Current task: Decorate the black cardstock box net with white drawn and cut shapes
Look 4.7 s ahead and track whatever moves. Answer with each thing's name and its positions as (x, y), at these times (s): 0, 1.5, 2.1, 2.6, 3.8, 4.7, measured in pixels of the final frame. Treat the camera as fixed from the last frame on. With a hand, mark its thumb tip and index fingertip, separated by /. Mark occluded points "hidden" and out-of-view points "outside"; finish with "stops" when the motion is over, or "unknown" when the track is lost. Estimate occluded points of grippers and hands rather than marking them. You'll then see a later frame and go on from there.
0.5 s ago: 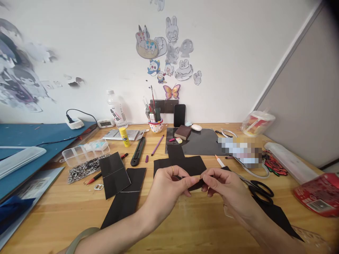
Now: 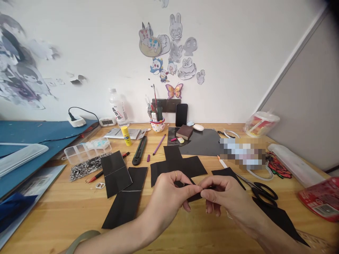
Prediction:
black cross-shaped cardstock box net: (183, 173) (181, 196) (182, 193) (180, 192) (179, 190) (183, 201)
left hand: (203, 185)/(190, 190) (164, 230)/(181, 200) (182, 239)/(179, 207) (181, 227)/(177, 234) (168, 177)/(170, 171) (178, 165)/(178, 165)
right hand: (198, 192)/(201, 192) (188, 227)/(185, 215) (187, 222)/(190, 234) (191, 231)/(192, 233) (186, 174)/(187, 179) (184, 164)/(181, 161)

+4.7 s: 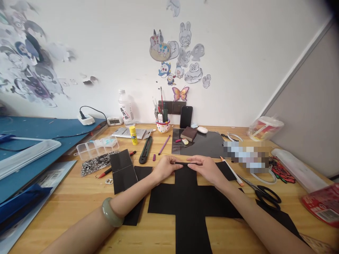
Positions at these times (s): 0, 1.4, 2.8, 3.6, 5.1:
left hand: (184, 165)/(183, 165) (186, 162)/(187, 161) (195, 219)/(194, 186) outside/(189, 199) outside/(186, 227)
right hand: (189, 164)/(186, 161) (192, 167)/(182, 164) (191, 219)/(190, 185) (205, 199)/(205, 172) (215, 249)/(210, 228)

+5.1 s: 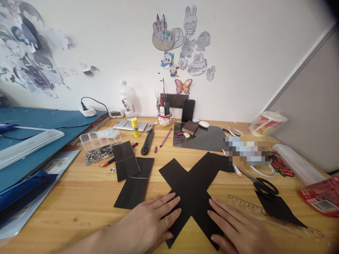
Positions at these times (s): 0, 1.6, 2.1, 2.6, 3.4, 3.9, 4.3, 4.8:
black cross-shaped cardstock box net: (192, 192) (186, 200) (189, 214) (193, 210) (214, 164) (199, 178) (200, 179) (201, 180)
small black cardstock square: (223, 163) (219, 148) stops
right hand: (214, 233)/(209, 214) (208, 165)/(208, 154) (205, 172)/(199, 163) (204, 174)/(197, 165) (226, 175)/(220, 173) (214, 174)/(204, 168) (216, 168)/(210, 171) (216, 171)/(216, 171)

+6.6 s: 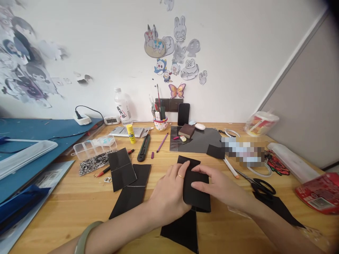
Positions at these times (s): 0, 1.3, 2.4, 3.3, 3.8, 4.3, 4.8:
black cross-shaped cardstock box net: (195, 192) (191, 192) (190, 193) (190, 191) (192, 186) (191, 184) (187, 178)
left hand: (189, 198)/(190, 162) (190, 219)/(184, 162) (191, 215)/(185, 167) (186, 205)/(183, 167) (186, 200)/(183, 166) (184, 194)/(188, 168) (183, 204)/(174, 162)
right hand: (194, 182)/(191, 174) (191, 175)/(189, 173) (189, 175)/(188, 177) (199, 155)/(196, 155) (198, 159)/(196, 161) (200, 172)/(200, 166) (194, 189)/(195, 169)

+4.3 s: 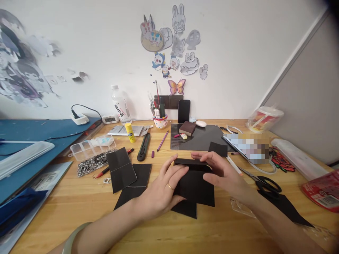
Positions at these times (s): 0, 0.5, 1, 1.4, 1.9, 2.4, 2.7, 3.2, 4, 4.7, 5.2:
black cross-shaped cardstock box net: (193, 185) (189, 178) (189, 180) (188, 181) (188, 183) (191, 183) (190, 184) (194, 184) (194, 184) (192, 181) (193, 180)
left hand: (186, 195)/(191, 168) (185, 207)/(175, 162) (193, 212)/(176, 153) (191, 212)/(179, 158) (188, 211)/(180, 161) (189, 210)/(183, 164) (189, 209)/(181, 162) (187, 205)/(181, 161) (184, 201)/(180, 161) (189, 203)/(180, 160) (189, 200)/(181, 160)
right hand: (204, 172)/(203, 166) (196, 189)/(197, 168) (201, 200)/(202, 151) (194, 207)/(204, 154) (199, 201)/(197, 159) (196, 197)/(188, 176) (200, 199)/(189, 172) (205, 167)/(202, 166) (208, 193)/(200, 183) (203, 191)/(199, 185) (213, 165)/(208, 163)

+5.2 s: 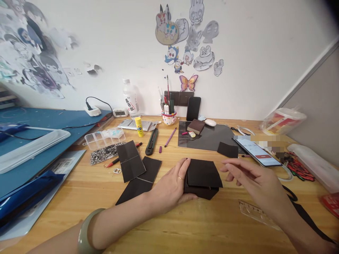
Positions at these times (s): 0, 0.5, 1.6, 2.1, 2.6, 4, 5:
black cross-shaped cardstock box net: (202, 179) (202, 178) (215, 166) (210, 171) (206, 176) (201, 182) (192, 167)
left hand: (196, 198)/(190, 158) (197, 198)/(189, 157) (176, 156)/(175, 142) (213, 219)/(194, 150) (216, 218)/(198, 153) (217, 215)/(207, 164) (183, 167)/(176, 148)
right hand: (225, 166)/(219, 163) (204, 193)/(204, 159) (222, 150)/(214, 141) (222, 147)/(206, 144) (215, 152)/(198, 152) (209, 158)/(194, 159) (218, 171)/(201, 148)

